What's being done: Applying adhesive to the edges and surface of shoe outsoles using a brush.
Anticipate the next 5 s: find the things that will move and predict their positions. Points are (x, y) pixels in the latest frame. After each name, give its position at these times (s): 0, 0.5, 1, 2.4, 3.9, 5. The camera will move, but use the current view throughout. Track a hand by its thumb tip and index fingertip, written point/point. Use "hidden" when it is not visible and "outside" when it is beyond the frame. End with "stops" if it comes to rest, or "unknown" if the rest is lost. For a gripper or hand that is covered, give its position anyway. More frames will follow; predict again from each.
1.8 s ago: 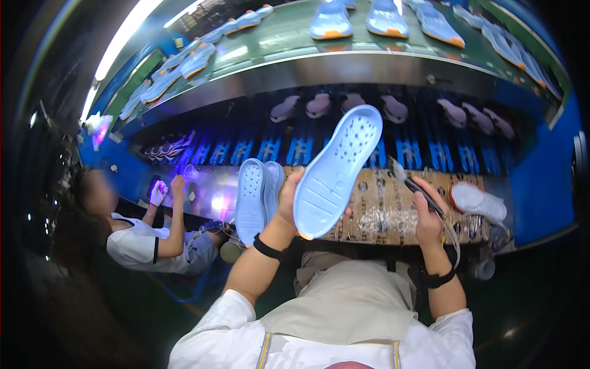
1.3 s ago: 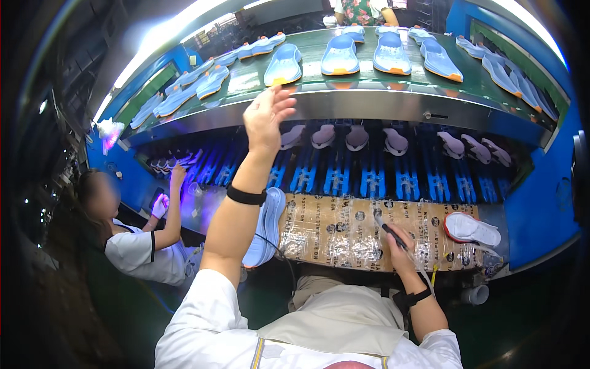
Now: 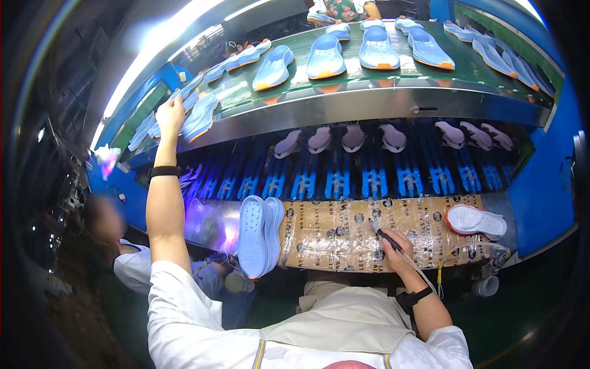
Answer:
adhesive brush with feed tube: (387, 239) (395, 231) (376, 221) (341, 252) (356, 257) (354, 256)
light blue outsole with orange tip: (182, 107) (216, 129) (335, 237) (335, 238) (315, 185) (337, 208)
left hand: (184, 95)/(183, 103) (216, 137)/(216, 129) (305, 218)/(342, 209) (310, 219)/(340, 210) (270, 154)/(339, 154) (338, 164)/(357, 182)
right hand: (383, 241)/(384, 231) (391, 232)/(390, 227) (377, 222)/(373, 214) (339, 255)/(331, 244) (348, 280)/(330, 268) (349, 262)/(338, 250)

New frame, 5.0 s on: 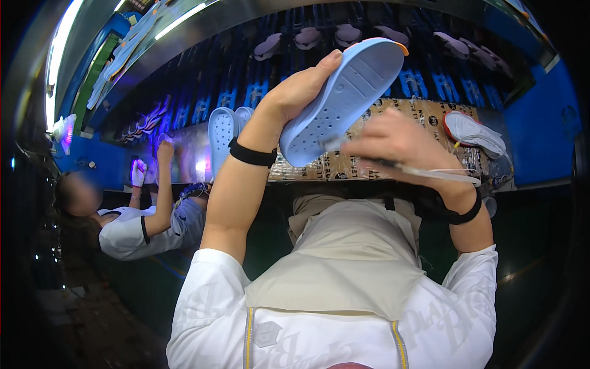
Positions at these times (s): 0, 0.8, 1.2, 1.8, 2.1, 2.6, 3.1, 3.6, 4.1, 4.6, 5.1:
adhesive brush with feed tube: (369, 159) (387, 126) (363, 136) (359, 165) (365, 94) (347, 119) (356, 120) (343, 183) (356, 183) (361, 167) (372, 169)
light blue outsole with orange tip: (343, 100) (295, 126) (324, 153) (331, 128) (343, 136) (338, 135) (332, 124) (318, 112) (311, 100) (310, 84) (346, 90)
left hand: (336, 51)/(357, 74) (231, 125)/(274, 103) (293, 155)/(333, 155) (305, 135)/(340, 126) (313, 143)/(359, 138) (314, 140)/(357, 137) (304, 135)/(344, 123) (294, 128)/(336, 112) (280, 115)/(332, 98) (276, 99)/(333, 88) (301, 87)/(350, 91)
right hand: (363, 167)/(349, 153) (390, 129)/(383, 119) (358, 135)/(356, 131) (347, 177)/(341, 168) (357, 95)/(356, 81) (345, 117)/(340, 103) (343, 139)/(335, 119) (341, 194)/(328, 181) (350, 195)/(337, 179) (355, 186)/(343, 173) (366, 185)/(351, 171)

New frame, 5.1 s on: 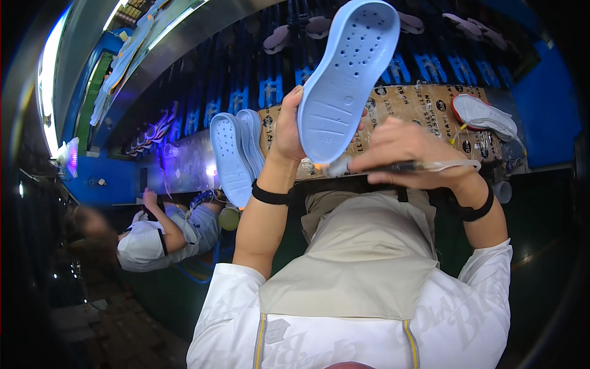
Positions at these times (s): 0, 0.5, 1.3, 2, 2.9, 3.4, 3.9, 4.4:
adhesive brush with feed tube: (380, 167) (384, 167) (357, 156) (394, 78) (401, 125) (408, 125) (415, 115) (416, 112)
light blue outsole with orange tip: (346, 83) (355, 94) (320, 84) (349, 116) (316, 101) (317, 111) (323, 124) (325, 122)
left hand: (297, 84)/(350, 83) (316, 83)/(347, 84) (282, 95)/(339, 82) (311, 116)/(365, 115) (316, 127)/(322, 104) (293, 126)/(324, 109) (299, 136)/(334, 122) (302, 132)/(337, 120)
right hand: (374, 184)/(357, 171) (380, 179)/(360, 172) (348, 178)/(335, 161) (386, 83)/(380, 74) (396, 123)/(392, 117) (408, 126)/(402, 117) (413, 118)/(411, 104) (416, 116)/(414, 103)

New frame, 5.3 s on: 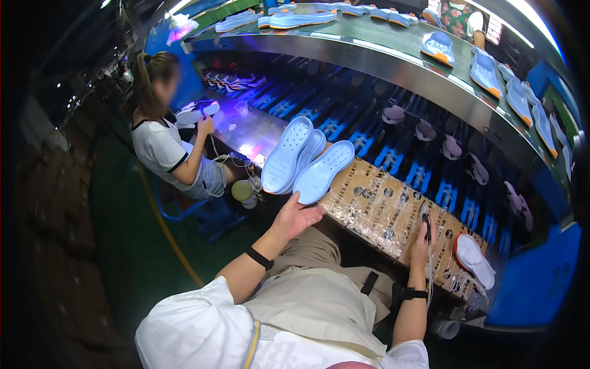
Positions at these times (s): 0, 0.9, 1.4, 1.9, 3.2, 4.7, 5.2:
adhesive brush with feed tube: (427, 224) (422, 227) (421, 224) (420, 225) (427, 226) (438, 224) (440, 222)
light blue outsole with orange tip: (300, 19) (311, 22) (308, 15) (331, 26) (342, 190) (356, 212) (357, 212)
left hand: (295, 189)/(313, 195) (290, 28)/(284, 17) (289, 30)/(288, 26) (334, 40)/(319, 30) (317, 163)/(366, 182) (353, 197)/(369, 205) (356, 195)/(373, 203)
right hand: (425, 225)/(430, 216) (421, 228)/(427, 219) (420, 226)/(426, 216) (420, 227)/(426, 217) (425, 226)/(426, 221) (436, 222)/(436, 216) (438, 220)/(438, 216)

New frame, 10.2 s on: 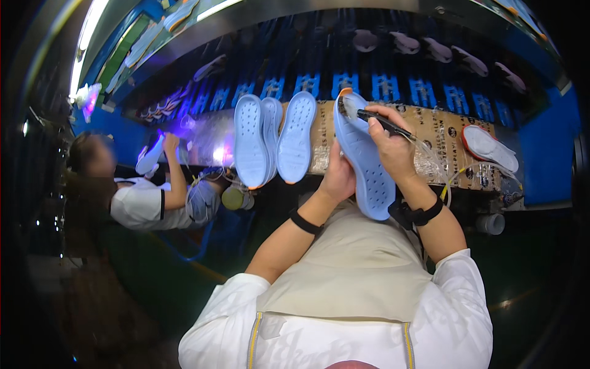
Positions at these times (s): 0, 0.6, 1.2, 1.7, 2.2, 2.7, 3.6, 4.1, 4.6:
adhesive brush with feed tube: (378, 120) (386, 108) (364, 131) (346, 183) (352, 184) (370, 155) (387, 168) (400, 140) (398, 136)
light blue outsole with orange tip: (363, 155) (358, 151) (340, 146) (312, 126) (297, 111) (322, 82) (365, 109) (326, 85) (351, 153)
left hand: (334, 136)/(366, 130) (323, 131)/(361, 124) (304, 127)/(341, 115) (282, 115)/(333, 106) (257, 99)/(315, 78) (263, 60)/(344, 57) (372, 67)/(369, 100) (287, 67)/(332, 65) (324, 152)/(361, 154)
right hand: (370, 121)/(368, 112) (376, 116)/(373, 105) (353, 141)/(347, 124) (345, 195)/(329, 182) (351, 191)/(336, 179) (365, 166)/(352, 149) (377, 176)/(359, 165) (398, 148)/(390, 133) (394, 134)/(391, 132)

